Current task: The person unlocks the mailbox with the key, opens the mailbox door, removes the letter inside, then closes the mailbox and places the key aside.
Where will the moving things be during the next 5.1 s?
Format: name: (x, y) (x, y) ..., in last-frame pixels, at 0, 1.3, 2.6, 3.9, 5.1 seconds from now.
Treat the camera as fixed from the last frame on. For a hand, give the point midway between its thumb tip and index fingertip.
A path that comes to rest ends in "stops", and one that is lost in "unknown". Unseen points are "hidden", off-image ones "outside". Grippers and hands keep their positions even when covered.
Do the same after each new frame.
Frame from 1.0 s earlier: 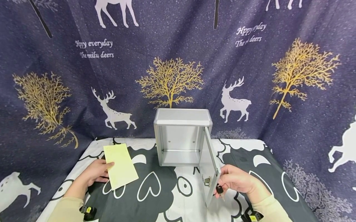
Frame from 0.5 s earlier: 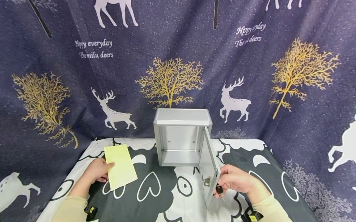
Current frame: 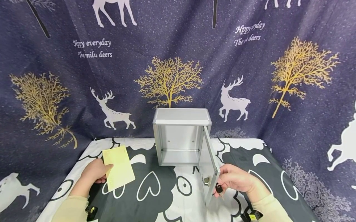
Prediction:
left hand: (107, 171) (116, 162) (147, 144) (156, 141) (156, 142)

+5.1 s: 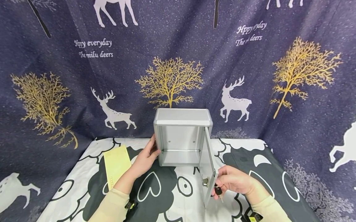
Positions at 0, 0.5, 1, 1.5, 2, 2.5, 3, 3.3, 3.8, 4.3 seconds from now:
silver mailbox door with red characters: (207, 166) (204, 166) (200, 166) (194, 163) (189, 159) (185, 154) (183, 150) (183, 149) stops
bunch of black-headed keys: (217, 190) (213, 190) (205, 189) (196, 188) (186, 183) (177, 176) (171, 169) (170, 165) (168, 163) (168, 161)
right hand: (216, 187) (211, 187) (201, 187) (192, 185) (181, 180) (173, 172) (168, 164) (166, 161) (165, 158) (165, 156)

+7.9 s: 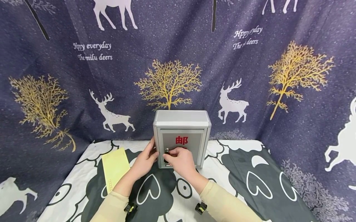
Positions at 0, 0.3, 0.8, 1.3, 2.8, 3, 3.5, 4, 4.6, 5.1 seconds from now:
bunch of black-headed keys: (166, 158) (166, 157) (167, 154) (167, 154) (167, 158) (167, 163) (171, 171) (175, 175) (176, 184) (177, 186)
right hand: (165, 156) (165, 156) (165, 155) (165, 155) (164, 161) (164, 163) (166, 165) (171, 169) (171, 178) (172, 183)

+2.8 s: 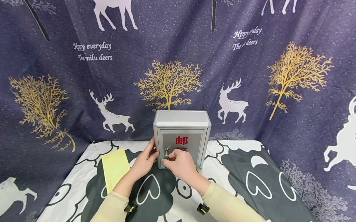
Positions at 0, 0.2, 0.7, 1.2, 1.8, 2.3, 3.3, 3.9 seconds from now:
bunch of black-headed keys: (166, 158) (166, 163) (171, 171) (175, 175) (176, 184) (177, 186) stops
right hand: (164, 161) (163, 163) (166, 165) (171, 169) (171, 178) (172, 184) (178, 185) (182, 184)

